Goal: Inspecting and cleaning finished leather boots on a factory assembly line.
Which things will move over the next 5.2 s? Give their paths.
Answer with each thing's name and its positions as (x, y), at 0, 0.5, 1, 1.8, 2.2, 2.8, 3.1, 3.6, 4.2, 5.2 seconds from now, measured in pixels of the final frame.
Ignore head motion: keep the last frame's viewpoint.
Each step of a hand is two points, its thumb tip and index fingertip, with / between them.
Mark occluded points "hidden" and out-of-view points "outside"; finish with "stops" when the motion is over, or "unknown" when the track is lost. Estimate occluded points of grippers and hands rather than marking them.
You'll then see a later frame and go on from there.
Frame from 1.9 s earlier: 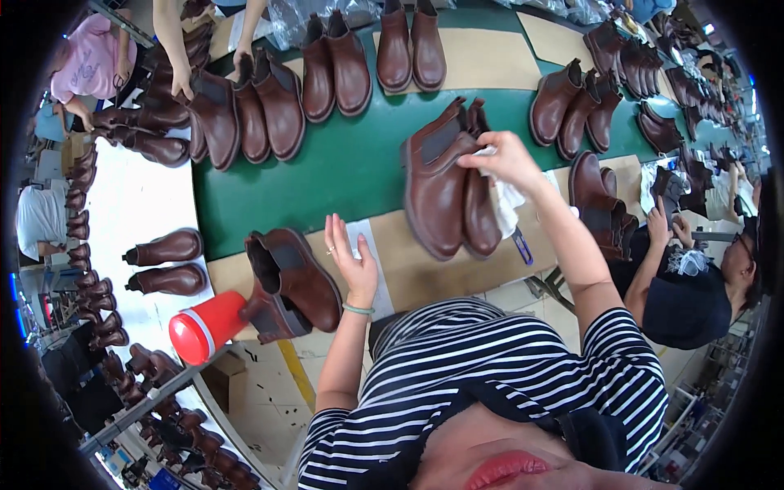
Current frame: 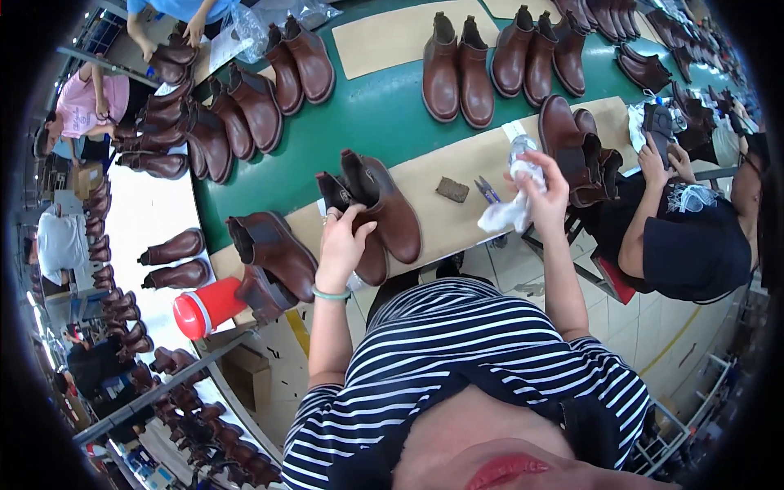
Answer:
white cleaning cloth: (510, 206) (508, 187) (456, 200) (366, 182) (415, 209) (493, 125) (506, 85) (489, 84) (515, 97) (518, 102)
small brown rubber block: (452, 190) (452, 190) (452, 190) (452, 190) (436, 192) hidden hidden hidden hidden hidden
brown leather ankle boot: (361, 239) (361, 246) (355, 247) (353, 229) stops
left hand: (372, 225)/(362, 210) (348, 169)/(345, 157) (352, 162)/(337, 144) (344, 181)/(336, 169) (336, 179)/(333, 170) (327, 134)/(321, 123) (309, 158)/(309, 151) (289, 178)/(291, 172) (297, 201)/(297, 194) (326, 222)/(323, 217)
right hand: (523, 173)/(528, 153) (527, 154)/(532, 140) (465, 159)/(461, 153) (336, 156)/(340, 150) (408, 173)/(406, 168) (444, 110)/(443, 104) (460, 97)/(462, 99) (456, 100)/(456, 99) (472, 109)/(473, 105) (478, 114)/(479, 109)

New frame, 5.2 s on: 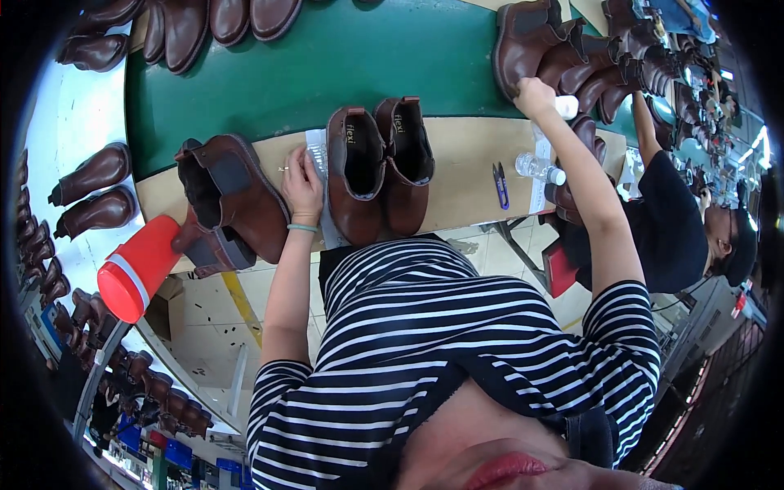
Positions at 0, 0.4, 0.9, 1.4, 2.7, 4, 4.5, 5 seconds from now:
white cleaning cloth: (565, 108) (482, 202) (476, 205) (411, 196) (455, 291) (525, 218) (509, 274) (490, 295)
purple thread snips: (501, 186) (501, 186) (501, 186) hidden hidden (499, 175) (512, 263) (425, 354)
brown leather ankle boot: (355, 178) (355, 178) (359, 185) (368, 189) (387, 230) (389, 228) (393, 231) (388, 235)
left hand: (306, 158)/(303, 150) (306, 155)/(300, 146) (368, 151)/(352, 103) (360, 195)/(362, 136) (391, 286)/(392, 269) (379, 281)/(370, 277) (388, 282)/(373, 263) (399, 283)/(375, 266)
right hand: (519, 95)/(519, 89) (450, 180)/(452, 163) (485, 179)/(473, 163) (400, 151)/(397, 142) (433, 289)/(432, 281) (495, 181)/(505, 178) (514, 241)/(502, 205) (457, 308)/(442, 277)

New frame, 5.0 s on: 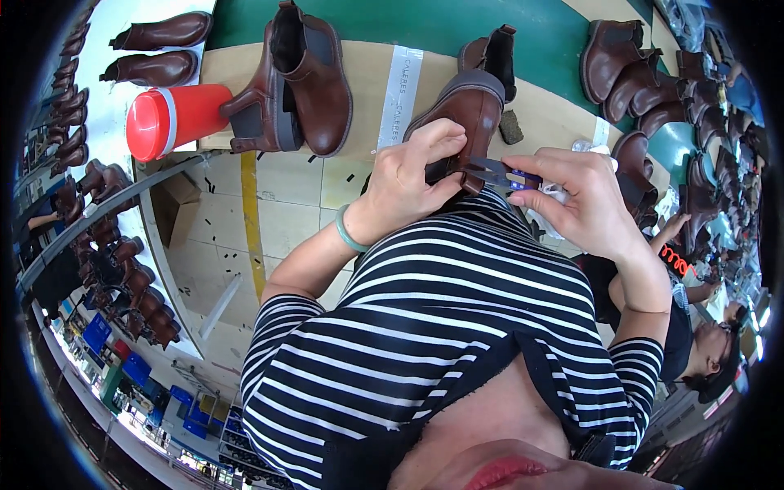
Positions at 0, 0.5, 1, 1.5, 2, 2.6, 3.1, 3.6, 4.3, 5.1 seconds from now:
white cleaning cloth: (557, 191) (556, 188) (556, 193) (573, 212) (564, 210) (561, 207) (574, 208) (559, 209) (545, 193) (531, 181)
purple thread snips: (508, 176) (507, 173) (511, 178) (547, 147) (567, 146) (567, 157) (574, 169) (573, 162) (551, 146) (553, 149)
brown leather ankle boot: (463, 122) (465, 120) (465, 120) (466, 118) (413, 98) (407, 76) (407, 76) (407, 76) (407, 76) (464, 113)
brown leather ankle boot: (491, 61) (491, 61) (491, 61) (491, 61) (491, 61) (503, 102) (538, 122) (540, 129) (517, 98) (517, 98)
left hand: (459, 173)/(452, 125) (464, 176)/(459, 126) (467, 178)/(461, 124) (457, 169)/(455, 120) (401, 42)/(393, 5) (490, 59)/(499, 58) (505, 126)/(510, 132) (504, 141)/(504, 148) (479, 46)/(486, 15) (460, 148)/(477, 138)
right hand: (520, 201)/(514, 159) (530, 191)/(521, 165) (535, 194)/(523, 173) (553, 175)/(553, 144) (562, 166)/(565, 150) (559, 176)/(563, 157) (564, 191)/(576, 161) (562, 178)/(573, 158) (547, 160)/(558, 148) (535, 144)/(533, 129)

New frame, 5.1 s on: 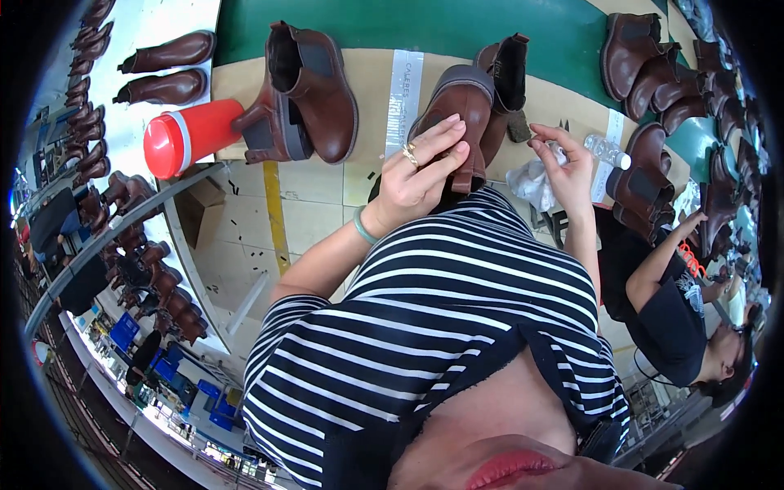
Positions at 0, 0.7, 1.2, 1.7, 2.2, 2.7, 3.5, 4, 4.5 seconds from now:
white cleaning cloth: (533, 183) (521, 203) (501, 193) (502, 176) (515, 181) (523, 199) (548, 192) (556, 185) (551, 192)
brown leather ankle boot: (457, 120) (446, 104) (439, 87) (449, 69) (435, 74) (424, 84) (437, 94) (458, 102) (460, 109)
brown leather ankle boot: (502, 83) (502, 83) (513, 116) (523, 97) (532, 97) (540, 104) (542, 111) stops
left hand: (452, 157)/(466, 147) (410, 79)/(403, 59) (431, 128)/(422, 114) (437, 96)/(440, 92) (415, 113)/(426, 106) (395, 136)/(422, 134) (385, 95)/(377, 79) (422, 93)/(424, 86) (441, 70)/(442, 73)
right hand: (536, 145)/(533, 129) (505, 170)/(505, 150) (499, 150)/(489, 150) (517, 117)/(505, 128) (537, 134)/(522, 133) (542, 156)/(511, 159) (559, 162)/(560, 157) (573, 155)/(572, 155) (581, 149)/(564, 109)

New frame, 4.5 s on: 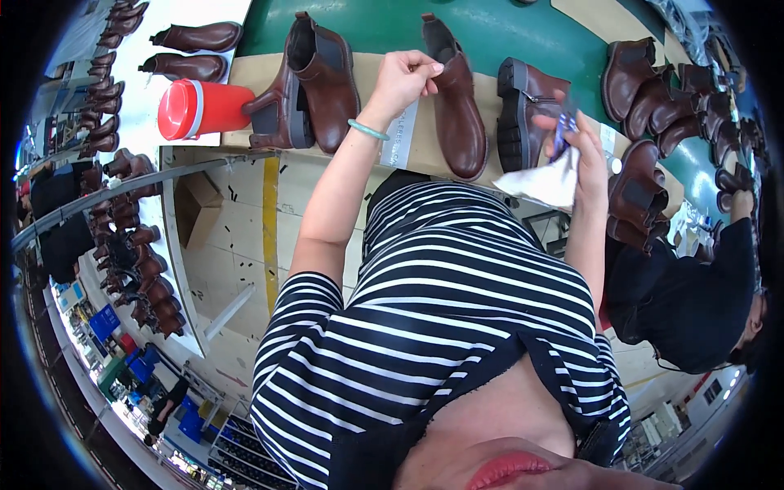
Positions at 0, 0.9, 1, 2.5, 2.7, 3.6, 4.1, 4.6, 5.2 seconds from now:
white cleaning cloth: (543, 181) (483, 106) (484, 107) (528, 222) (523, 219) (517, 215) (515, 202) (520, 187) (533, 184)
purple thread snips: (564, 127) (476, 41) (477, 41) (565, 171) stops
brown leather ankle boot: (456, 104) (465, 98) (466, 98) (460, 85) (460, 88) (466, 80) (460, 77) (476, 66) (515, 44)
brown leather ankle boot: (527, 113) (527, 113) (527, 113) (527, 113) (532, 117) (536, 118) (542, 102) (547, 87) (569, 88)
left hand: (440, 67)/(441, 71) (457, 42)/(456, 47) (458, 43)/(457, 48) (461, 72)/(456, 58) (466, 73)/(455, 58) (444, 62)/(440, 36) (454, 122)/(440, 112) (468, 112)/(444, 101) (490, 100)/(469, 81)
right hand: (569, 135)/(552, 101) (464, 48)/(473, 46) (466, 49)/(474, 46) (533, 175)/(524, 179) (531, 170)/(507, 178) (531, 164)/(496, 163) (540, 149)/(508, 150) (542, 136)/(529, 145) (563, 144)/(548, 147)

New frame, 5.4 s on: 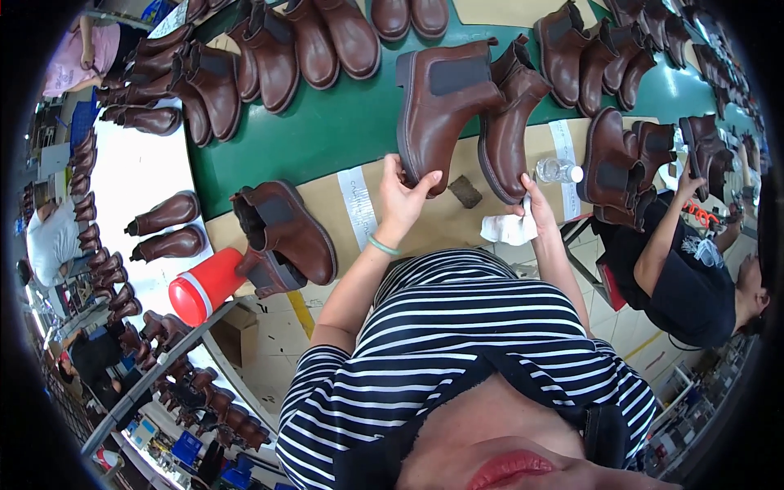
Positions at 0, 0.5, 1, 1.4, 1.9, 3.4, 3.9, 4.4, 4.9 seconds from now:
white cleaning cloth: (508, 228) (525, 219) (510, 133) (482, 180) (494, 206) (425, 164) (395, 174) (521, 171) (529, 191)
brown leather ankle boot: (439, 108) (495, 44) (487, 38) (488, 45) stops
brown leather ankle boot: (508, 122) (560, 110) (531, 52) (534, 65) stops
brown leather ankle boot: (391, 16) (391, 16) (391, 16) (393, 9) (387, 69) (387, 231) (380, 226) (377, 229) (383, 233)
brown leather ankle boot: (429, 15) (429, 15) (429, 15) (424, 5) (433, 49) (417, 225) stops
left hand: (436, 172)/(413, 159) (484, 72)/(481, 69) (474, 75)/(462, 66) outside (422, 30)/(405, 25) (403, 147)/(397, 143) (372, 161)/(366, 155) (311, 162)/(308, 142) (390, 215)/(378, 202)
right hand: (525, 174)/(514, 182) (557, 171)/(535, 173) (532, 98)/(530, 99) (503, 160)/(498, 141) (511, 188)/(511, 171) (402, 139)/(403, 133) (363, 156)/(366, 143) (499, 132)/(498, 126) (514, 194)/(524, 183)

